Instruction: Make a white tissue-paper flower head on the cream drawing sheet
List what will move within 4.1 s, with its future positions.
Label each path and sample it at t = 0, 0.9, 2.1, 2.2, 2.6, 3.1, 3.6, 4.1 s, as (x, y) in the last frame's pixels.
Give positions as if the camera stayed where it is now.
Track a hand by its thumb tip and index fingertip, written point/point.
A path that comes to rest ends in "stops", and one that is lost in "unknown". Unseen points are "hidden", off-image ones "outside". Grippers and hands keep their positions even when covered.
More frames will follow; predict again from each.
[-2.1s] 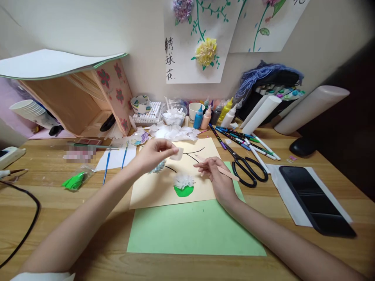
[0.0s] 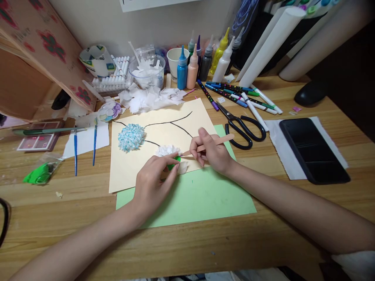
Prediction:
wooden craft stick: (207, 146) (208, 154) (202, 145) (202, 145) (210, 141) (207, 139) stops
white tissue-paper square: (182, 166) (175, 154) (175, 155) (175, 155) hidden hidden hidden hidden
left hand: (176, 168)/(179, 168) (176, 156)/(174, 158) (164, 153)/(164, 160) (163, 153)/(164, 160) (156, 149)/(158, 155) (135, 111)/(129, 108) (133, 109)/(131, 109) (125, 105)/(127, 107)
right hand: (199, 127)/(195, 159) (198, 139)/(196, 166) (193, 127)/(192, 158) (191, 129)/(192, 158) (208, 120)/(201, 152) (206, 117)/(200, 148) stops

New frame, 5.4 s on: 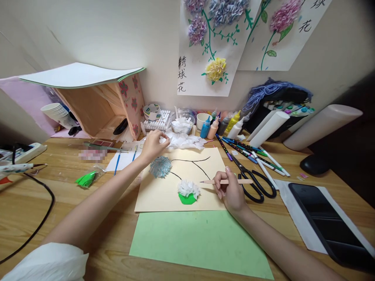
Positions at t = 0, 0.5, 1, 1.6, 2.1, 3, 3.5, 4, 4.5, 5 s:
wooden craft stick: (226, 182) (226, 188) (218, 191) (224, 196) (220, 195) (219, 191) (224, 186) (222, 185) (222, 184) (225, 189)
white tissue-paper square: (169, 140) (196, 193) (197, 205) (195, 197) (195, 194) (195, 193) hidden hidden hidden hidden
left hand: (167, 140)/(167, 141) (189, 193)/(190, 193) (190, 203)/(190, 203) (188, 193)/(189, 194) (188, 191)/(188, 192) (188, 192)/(188, 194) (184, 191)/(186, 193) (172, 146)/(173, 142) (174, 134)/(173, 137) (187, 158)/(185, 163)
right hand: (227, 165)/(219, 188) (223, 172)/(217, 199) (209, 179)/(205, 198) (215, 183)/(211, 206) (211, 181)/(209, 203) (213, 179)/(209, 200) (221, 169)/(217, 194) (223, 168)/(216, 192) (222, 168)/(216, 192) (223, 172)/(217, 197)

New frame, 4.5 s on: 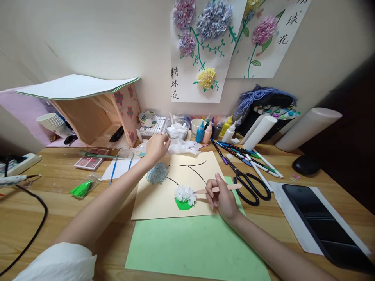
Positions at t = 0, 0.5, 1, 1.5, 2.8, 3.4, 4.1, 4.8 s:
wooden craft stick: (217, 189) (220, 193) (214, 201) (220, 214) (218, 207) (215, 195) (220, 194) (221, 195)
white tissue-paper square: hidden (184, 164) (193, 209) (190, 205) (191, 200) (193, 201) hidden hidden
left hand: (169, 140)/(169, 143) (182, 164)/(179, 169) (186, 208)/(186, 209) (184, 196)/(183, 200) (184, 197)/(184, 201) (185, 197)/(183, 202) (178, 153)/(178, 148) (184, 163)/(182, 169)
right hand: (216, 173)/(212, 197) (217, 177)/(212, 203) (204, 189)/(203, 209) (210, 202)/(208, 223) (207, 192)/(205, 214) (208, 179)/(207, 203) (215, 178)/(211, 202) (216, 179)/(211, 203)

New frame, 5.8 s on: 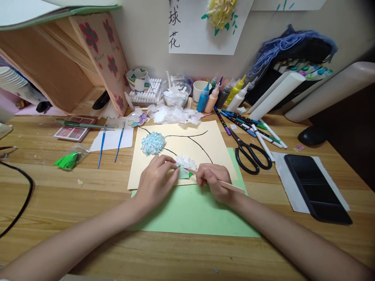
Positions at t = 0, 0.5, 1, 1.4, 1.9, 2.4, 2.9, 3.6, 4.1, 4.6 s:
wooden craft stick: (217, 181) (208, 185) (208, 176) (206, 178) (208, 175) (206, 174) (209, 168) (217, 158) (213, 166) (220, 171)
left hand: (176, 170)/(178, 172) (174, 166)/(175, 168) (175, 165)/(174, 166) (173, 163)/(172, 167) (172, 163)/(171, 167) (172, 163)/(170, 168) (172, 163)/(170, 168) (180, 117)/(179, 120) (178, 170)/(176, 173) (181, 173)/(179, 177)
right hand: (205, 169)/(200, 188) (192, 177)/(195, 190) (194, 166)/(194, 182) (194, 169)/(193, 184) (194, 165)/(193, 181) (193, 164)/(191, 179) (197, 157)/(193, 176) (217, 142)/(208, 163) (200, 154)/(198, 175) (208, 157)/(208, 170)

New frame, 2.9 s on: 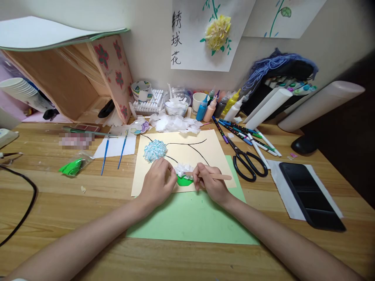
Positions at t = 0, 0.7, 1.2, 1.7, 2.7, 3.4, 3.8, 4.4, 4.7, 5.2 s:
wooden craft stick: (209, 176) (216, 166) (213, 173) (220, 178) (212, 181) (213, 178) (211, 175) (220, 164) stops
left hand: (173, 170)/(172, 175) (181, 126)/(180, 129) (180, 177)/(178, 180) (182, 180)/(180, 183) (179, 175)/(170, 188) (178, 176)/(171, 188) (178, 176)/(171, 187) (188, 142)/(184, 139) (190, 130)/(186, 131) (186, 123)/(185, 124)
right hand: (198, 164)/(194, 183) (216, 151)/(208, 171) (201, 161)/(199, 182) (208, 165)/(208, 177) (199, 171)/(202, 185) (200, 167)/(202, 182) (198, 164)/(200, 179) (215, 149)/(214, 166) stops

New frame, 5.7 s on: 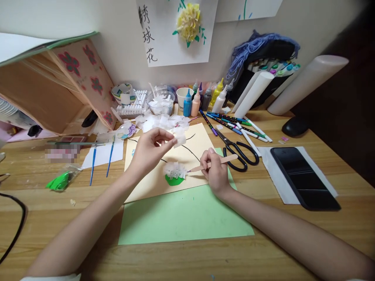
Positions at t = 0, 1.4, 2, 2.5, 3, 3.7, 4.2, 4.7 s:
wooden craft stick: (212, 164) (207, 172) (203, 162) (204, 168) (204, 163) (204, 168) (216, 166) (212, 165)
white tissue-paper square: (180, 139) (183, 172) (181, 173) hidden hidden hidden hidden hidden
left hand: (177, 140)/(171, 140) (180, 177)/(179, 175) (187, 189)/(180, 199) (186, 188)/(177, 198) (187, 189)/(178, 199) (186, 188)/(179, 199) (184, 186)/(176, 199) (177, 133)/(176, 129)
right hand: (209, 147)/(207, 168) (199, 159)/(198, 178) (197, 150)/(195, 168) (196, 156)/(195, 175) (198, 151)/(196, 169) (196, 156)/(195, 174) (211, 150)/(205, 170) (209, 149)/(203, 169)

